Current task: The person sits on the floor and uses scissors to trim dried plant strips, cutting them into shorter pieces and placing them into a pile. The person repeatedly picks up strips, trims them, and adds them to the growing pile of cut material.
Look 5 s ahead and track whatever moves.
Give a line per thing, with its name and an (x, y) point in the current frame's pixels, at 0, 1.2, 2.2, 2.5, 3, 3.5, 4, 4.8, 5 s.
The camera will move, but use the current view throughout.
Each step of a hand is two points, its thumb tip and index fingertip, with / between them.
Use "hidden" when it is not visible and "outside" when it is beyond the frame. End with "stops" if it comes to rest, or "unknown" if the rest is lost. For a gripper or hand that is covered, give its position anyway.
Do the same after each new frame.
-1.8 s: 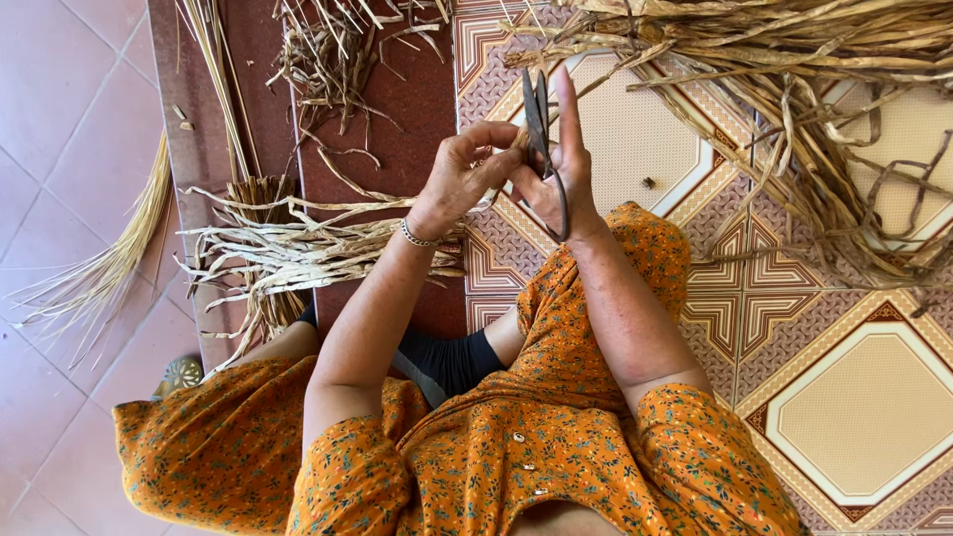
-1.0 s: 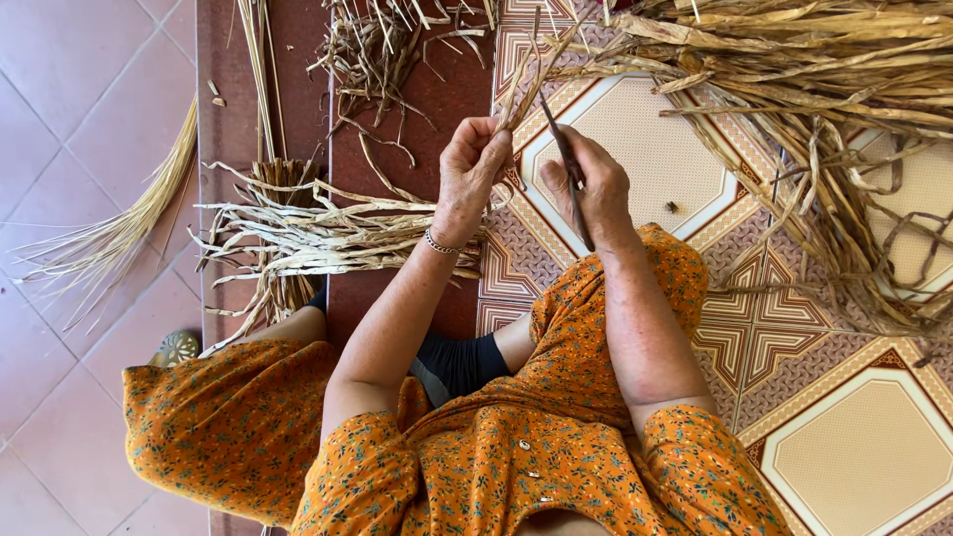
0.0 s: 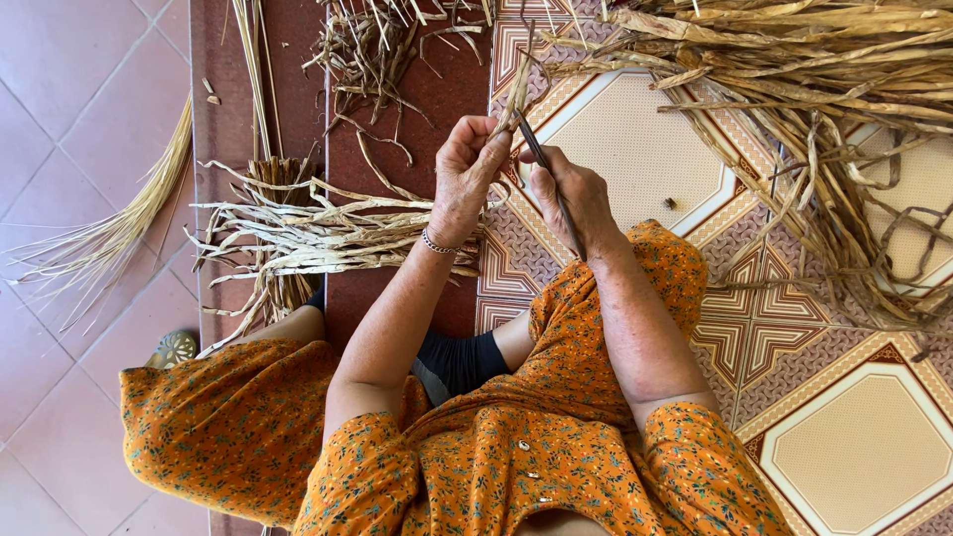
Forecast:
large metal scissors: (545, 167) (574, 145) (583, 158) (579, 153) (586, 139) (592, 130) (592, 139) (621, 170) (624, 176)
few dried plant strips: (503, 125) (513, 143) (430, 124) (444, 126) (434, 116) (331, 151) (285, 221) (323, 240) hidden
left hand: (503, 136)/(502, 133) (498, 149)/(509, 141) (432, 127)/(438, 130) (450, 131)/(456, 130) (440, 117)/(447, 122) (140, 102)/(126, 74) (58, 231)/(58, 208) (424, 277)/(399, 186) (424, 308)/(438, 204)
right hand: (536, 170)/(528, 156) (583, 136)/(547, 141) (603, 141)/(557, 172) (585, 136)/(553, 155) (595, 128)/(564, 150) (589, 118)/(573, 140) (588, 125)/(575, 146) (610, 132)/(604, 151) (605, 133)/(602, 155)

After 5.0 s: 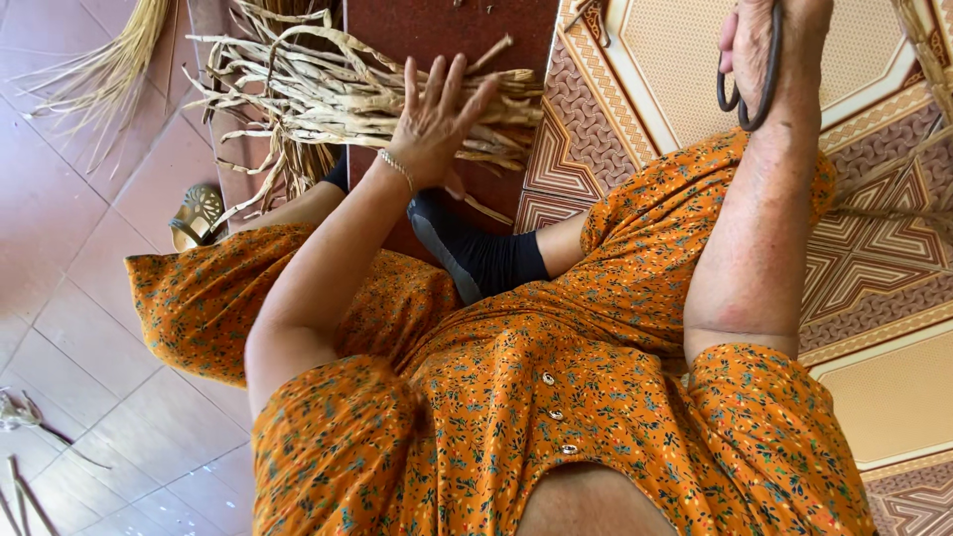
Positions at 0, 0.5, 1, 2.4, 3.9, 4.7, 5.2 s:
large metal scissors: (759, 52) (769, 46) outside outside outside outside outside
few dried plant strips: hidden hidden hidden outside outside (635, 6) (622, 16)
left hand: (462, 203)/(494, 72) (482, 153)/(509, 104) (624, 28)/outside outside outside (479, 79)/(476, 90) (435, 95)/(433, 102)
right hand: outside/(733, 18) outside/(737, 6) outside outside outside outside outside

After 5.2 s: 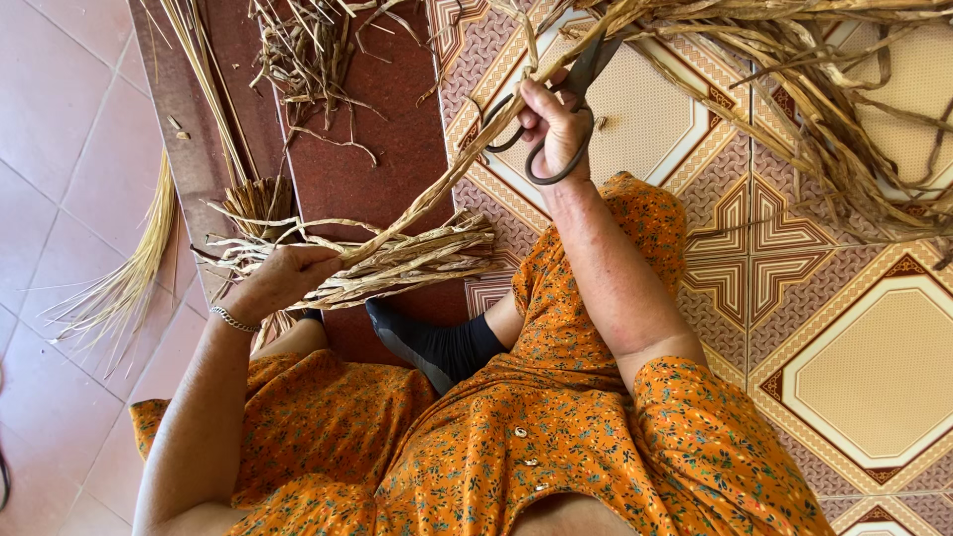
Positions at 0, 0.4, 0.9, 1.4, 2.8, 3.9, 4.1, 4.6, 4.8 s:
large metal scissors: (569, 92) (567, 94) (576, 85) (562, 85) (499, 128) (524, 114) (514, 122) (532, 107) (544, 104)
few dried plant strips: (454, 171) (446, 178) (427, 168) (424, 179) (419, 115) (424, 132) (431, 152) (430, 157) (402, 160)
left hand: (338, 264)/(342, 267) (329, 269)/(330, 273) (276, 257)/(280, 255) (316, 235)/(315, 185) (425, 134)/(428, 125) (408, 160)/(418, 152) (413, 174)/(426, 172) (403, 185)/(416, 189) (386, 180)/(402, 186)
right hand: (529, 87)/(544, 81) (535, 93)/(542, 81) (529, 90)/(549, 53) (503, 97)/(548, 48) (493, 126)/(478, 140) (539, 99)/(486, 110) (544, 99)/(473, 123) (556, 84)/(501, 120) (571, 80)/(518, 116)

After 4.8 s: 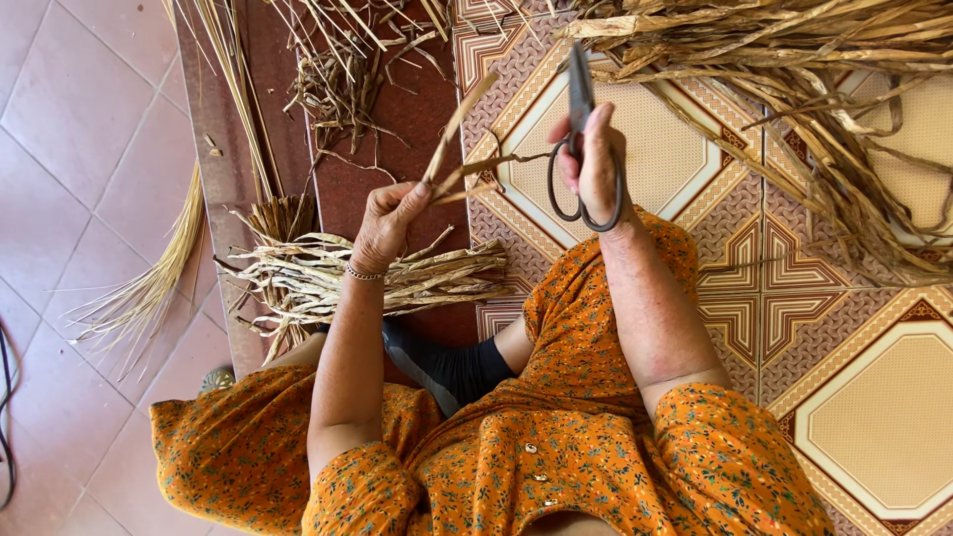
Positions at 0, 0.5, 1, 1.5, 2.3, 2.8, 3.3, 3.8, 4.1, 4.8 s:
large metal scissors: (582, 131) (534, 160) (523, 149) (555, 129) (595, 150) (486, 197) (470, 200) (510, 174) (539, 153) (723, 110)
few dried plant strips: (439, 171) (392, 134) (394, 169) (348, 129) (313, 265) (328, 266) (361, 245) (376, 231) (382, 215) (371, 238)
left hand: (423, 188)/(436, 195) (395, 155)/(405, 143) (400, 193)/(406, 174) (353, 167)/(354, 156) (154, 294)/(178, 283) (209, 283)/(220, 282) (320, 226)/(341, 208) (340, 220)/(340, 200) (362, 211)/(368, 209) (435, 232)/(434, 232)
right hand: (611, 111)/(555, 140) (550, 127)/(508, 162) (528, 119)/(502, 156) (572, 97)/(536, 131) (600, 100)/(590, 128) (468, 198)/(462, 176) (468, 210)/(450, 196) (483, 180)/(496, 158) (510, 154)/(522, 138) (758, 73)/(723, 92)

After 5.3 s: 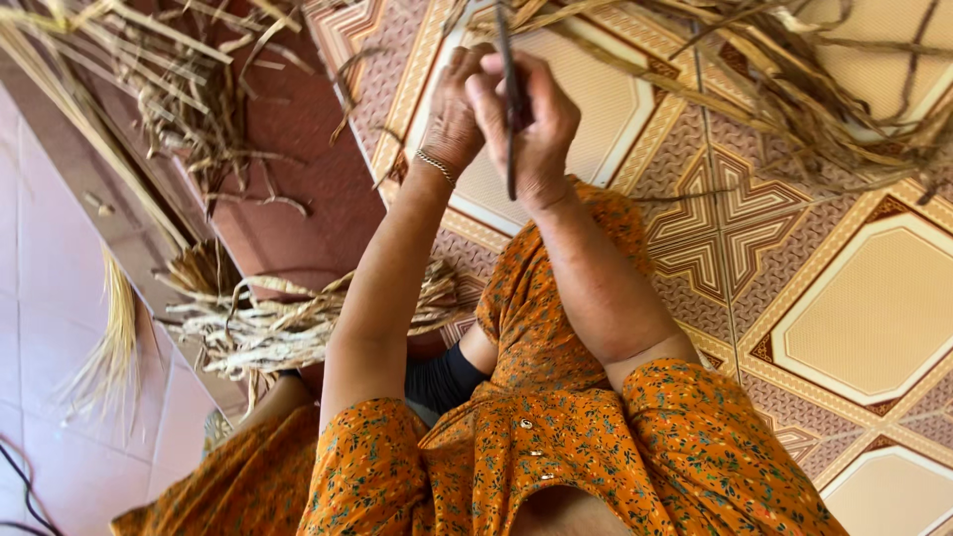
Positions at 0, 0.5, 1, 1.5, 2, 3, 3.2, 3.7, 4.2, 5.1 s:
large metal scissors: (511, 92) (545, 102) (548, 107) (539, 94) (592, 43) (662, 46) (652, 56) (479, 145) (499, 123) (388, 254)
large bundle of long dried strips: (730, 30) (730, 30) (730, 30) outside (652, 21) stops
long golden dried strips: hidden hidden hidden hidden hidden (432, 126) (372, 161) (317, 204) (360, 226) (359, 180)
left hand: (501, 95)/(504, 67) (567, 55)/outside (555, 13)/outside outside (511, 125)/(495, 85) (335, 198)/(342, 194) (251, 249)/(256, 241) (171, 325)/(178, 318) (236, 351)/(238, 347) (335, 200)/(352, 197)
right hand: (475, 74)/(489, 59) (515, 67)/(540, 55) (519, 68)/(535, 60) (513, 58)/(523, 46) (549, 34)/(553, 24) (639, 19)/(640, 21) (625, 26)/(624, 26) (447, 122)/(457, 124) (460, 110)/(479, 98) (367, 270)/(370, 243)

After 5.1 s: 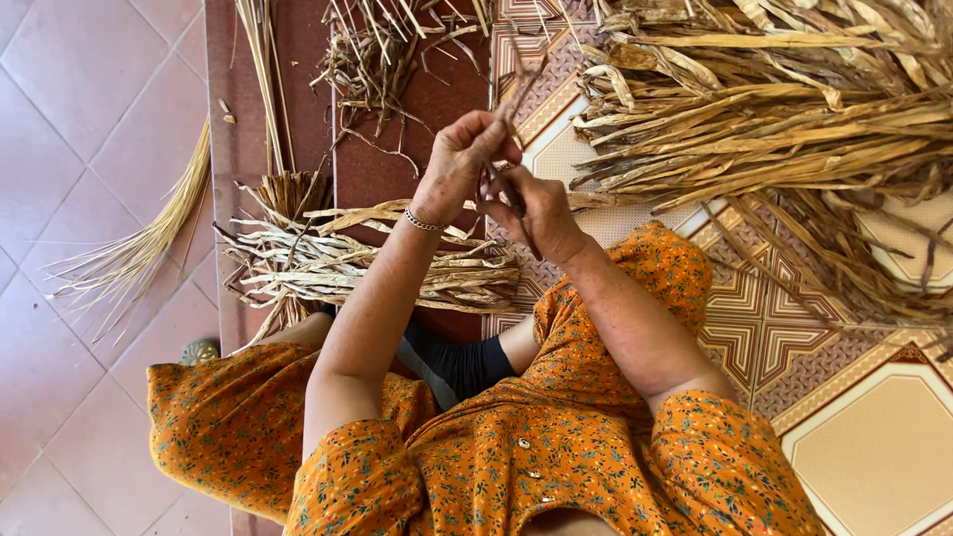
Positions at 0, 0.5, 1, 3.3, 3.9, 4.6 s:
large metal scissors: (509, 197) (547, 170) (539, 168) (600, 175) (615, 177) (706, 152)
long golden dried strips: (499, 131) (491, 125) (492, 126) hidden (391, 249) (391, 249)
left hand: (503, 125)/(514, 131) (486, 129)/(491, 137) (487, 128)/(495, 142) unknown
right hand: (484, 202)/(499, 180) (542, 156)/(516, 166) (541, 154)/(519, 182) (587, 128)/(576, 152) (604, 123)/(598, 152) (747, 97)/(700, 126)

